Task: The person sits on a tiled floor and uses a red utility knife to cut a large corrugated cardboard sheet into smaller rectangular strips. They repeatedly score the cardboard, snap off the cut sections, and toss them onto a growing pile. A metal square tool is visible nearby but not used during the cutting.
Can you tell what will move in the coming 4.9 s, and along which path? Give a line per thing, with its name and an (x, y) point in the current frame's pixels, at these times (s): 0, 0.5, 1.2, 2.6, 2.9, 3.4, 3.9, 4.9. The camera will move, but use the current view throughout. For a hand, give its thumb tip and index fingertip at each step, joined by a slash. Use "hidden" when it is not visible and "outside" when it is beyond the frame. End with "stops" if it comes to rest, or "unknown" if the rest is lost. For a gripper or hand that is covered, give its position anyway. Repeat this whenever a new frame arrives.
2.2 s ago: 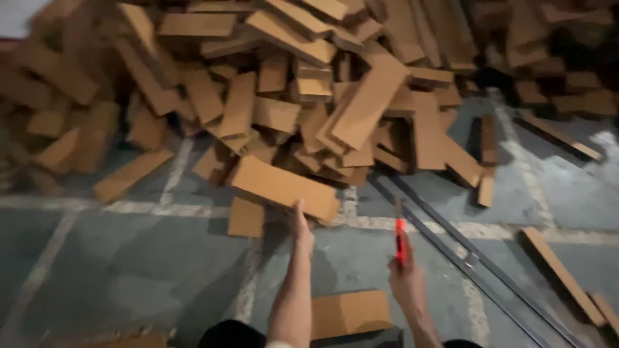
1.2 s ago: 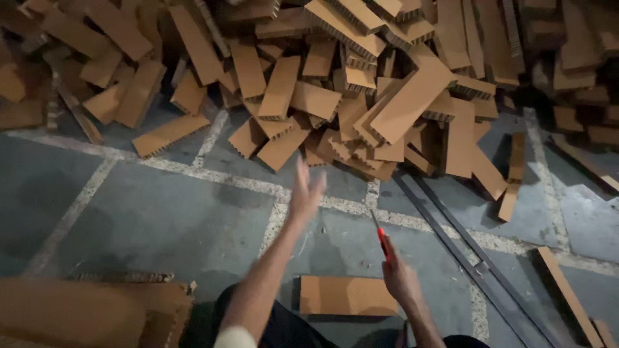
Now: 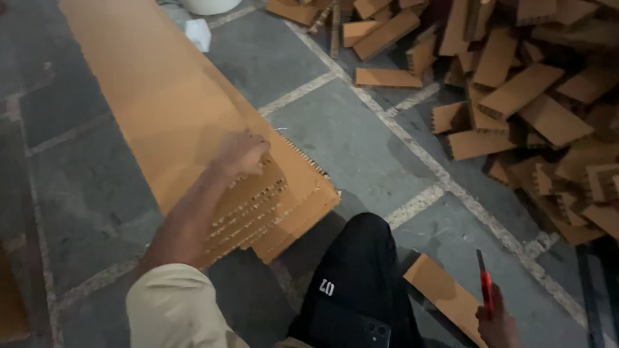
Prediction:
red utility knife: (486, 288) (452, 276) (475, 290) (495, 294) (502, 300) (522, 289) (499, 289) (539, 272)
long honeycomb cardboard sheet: (160, 97) (219, 140) (292, 149) (364, 151) (356, 148) (366, 148) (390, 158) (379, 161)
left hand: (259, 169)/(264, 152) (298, 170)/(296, 156) (392, 228)/(402, 194) (478, 223)/(484, 207) (419, 196)/(430, 177) (420, 175)/(427, 157) (466, 194)/(467, 176) (516, 227)/(510, 206)
right hand: (480, 303)/(497, 278) (449, 296)/(462, 275) (470, 299)/(477, 289) (489, 288)/(497, 283) (498, 287)/(501, 283) (515, 282)/(527, 275) (482, 284)/(486, 288) (509, 294)/(547, 278)

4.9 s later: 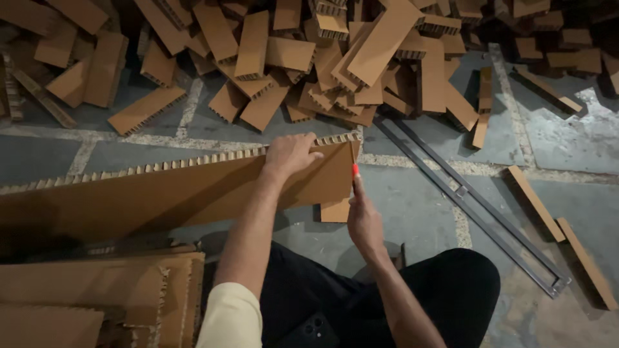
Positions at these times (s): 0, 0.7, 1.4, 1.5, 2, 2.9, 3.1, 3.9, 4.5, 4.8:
red utility knife: (356, 174) (350, 157) (343, 213) (346, 219) (369, 172) (372, 177) (411, 162) (382, 184) (347, 160) (345, 151)
long honeycomb cardboard sheet: (184, 195) (183, 196) (178, 198) (180, 196) (214, 185) (209, 184) (207, 184) (177, 190) (191, 190) (191, 190)
narrow cardboard offcut: hidden hidden (357, 155) (354, 150) (364, 151) (358, 151) (405, 130) (535, 98) stops
right hand: (355, 203)/(361, 175) (349, 187)/(353, 156) (347, 235)/(346, 209) (348, 234)/(348, 208) (356, 186)/(372, 180) (359, 187)/(361, 188) (407, 165)/(399, 175) (375, 206)/(390, 182) (348, 187)/(351, 157) (347, 179)/(347, 149)

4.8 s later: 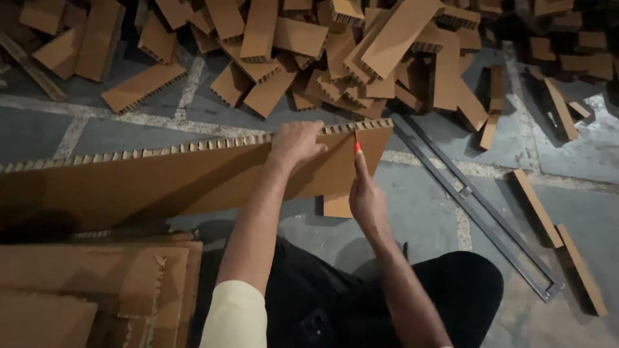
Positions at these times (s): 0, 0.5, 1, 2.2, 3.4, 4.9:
red utility knife: (358, 150) (348, 190) (382, 195) (357, 150) (406, 192) (343, 194)
long honeycomb cardboard sheet: (193, 180) (199, 183) (178, 179) (199, 184) (174, 182) (195, 181)
cardboard strip: hidden hidden (389, 134) (421, 134) stops
left hand: (326, 149)/(315, 133) (327, 153)/(315, 137) (301, 153)/(294, 135) (335, 151)/(325, 134) (297, 154)/(291, 138) (333, 150)/(322, 135)
right hand: (357, 178)/(361, 148) (348, 222)/(350, 190) (376, 213)/(382, 185) (356, 184)/(360, 148) (395, 209)/(413, 183) (348, 221)/(346, 192)

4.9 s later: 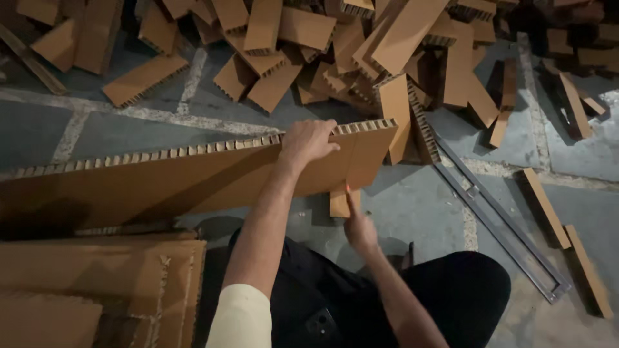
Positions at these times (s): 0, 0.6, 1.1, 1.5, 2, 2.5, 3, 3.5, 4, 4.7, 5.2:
red utility knife: (348, 191) (366, 199) (388, 177) (359, 156) (359, 151) (353, 162) (345, 208) (374, 193) (343, 193) (389, 175) (341, 153)
long honeycomb cardboard sheet: (198, 180) (170, 187) (189, 179) (194, 177) (197, 177) (202, 177) (196, 183) (169, 189) (158, 186) (179, 180) (176, 180)
cardboard strip: hidden (375, 136) (423, 130) stops
cardboard strip: hidden hidden hidden hidden hidden hidden hidden (392, 112) (375, 159) stops
left hand: (339, 148)/(328, 131) (330, 152)/(321, 135) (334, 152)/(325, 135) (336, 146)/(326, 131) (336, 148)/(326, 134) (336, 149)/(325, 133) (335, 150)/(325, 134) (327, 158)/(320, 138) (284, 159)/(278, 137) (312, 150)/(306, 128) (313, 147)/(303, 131)
right hand: (353, 219)/(352, 189) (366, 204)/(360, 186) (377, 197)/(398, 169) (357, 189)/(365, 154) (357, 185)/(363, 149) (351, 199)/(355, 163) (346, 227)/(347, 198) (367, 207)/(374, 183) (345, 210)/(344, 184) (377, 194)/(397, 167) (341, 187)/(345, 152)

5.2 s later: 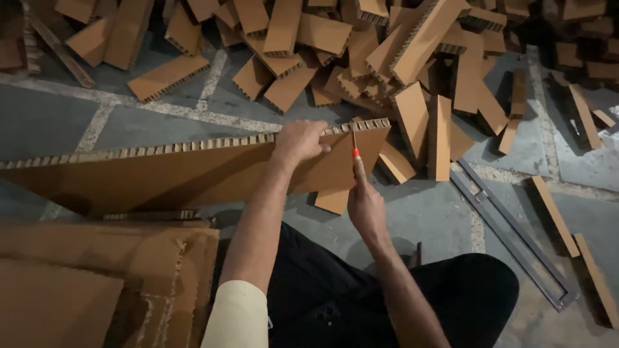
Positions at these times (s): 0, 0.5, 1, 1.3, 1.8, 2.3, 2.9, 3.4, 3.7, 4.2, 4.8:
red utility knife: (356, 155) (357, 147) (350, 172) (346, 203) (387, 189) (384, 182) (351, 156) (350, 154) (341, 208) (404, 188) (361, 168)
long honeycomb cardboard sheet: (198, 174) (204, 173) (208, 176) (189, 172) (180, 176) (215, 173) (217, 172) (217, 172) (200, 181) (194, 176) (238, 171)
cardboard strip: hidden hidden hidden (371, 151) (360, 128) stops
cardboard strip: hidden hidden hidden hidden hidden hidden hidden hidden (368, 161) (346, 113) (346, 113)
left hand: (328, 149)/(320, 133) (329, 149)/(321, 133) (331, 152)/(322, 137) (332, 149)/(322, 134) (323, 153)/(317, 133) (324, 156)/(318, 139) (327, 151)/(319, 134) (328, 151)/(320, 135) (330, 155)/(320, 138) (308, 158)/(306, 138) (326, 155)/(318, 137)
right hand: (355, 188)/(360, 154) (356, 180)/(361, 146) (351, 207)/(355, 175) (351, 232)/(349, 203) (385, 196)/(389, 178) (375, 198)/(393, 171) (351, 188)/(356, 154) (347, 191)/(353, 157) (346, 236)/(346, 207) (391, 207)/(407, 180) (358, 196)/(367, 165)

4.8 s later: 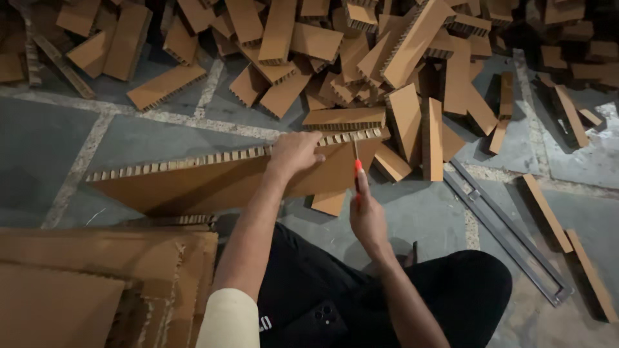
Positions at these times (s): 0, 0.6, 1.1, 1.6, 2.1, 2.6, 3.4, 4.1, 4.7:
red utility knife: (359, 171) (347, 152) (347, 160) (331, 215) (406, 192) (388, 192) (341, 166) (334, 178) (327, 204)
long honeycomb cardboard sheet: (237, 178) (239, 178) (238, 180) (229, 185) (305, 155) (256, 172) (248, 180) (246, 184) (249, 177)
cardboard strip: hidden hidden hidden (348, 163) (380, 80) (359, 96) stops
left hand: (324, 159)/(316, 142) (321, 156)/(313, 142) (324, 159)/(315, 143) (322, 161)/(314, 143) (308, 151)/(309, 129) (307, 164)/(303, 148) stops
right hand: (356, 199)/(364, 168) (348, 186)/(352, 152) (346, 193)/(351, 160) (343, 240)/(342, 211) (397, 216)/(411, 187) (375, 208)/(396, 186) (341, 195)/(347, 164) (336, 208)/(339, 177) (338, 234)/(333, 206)

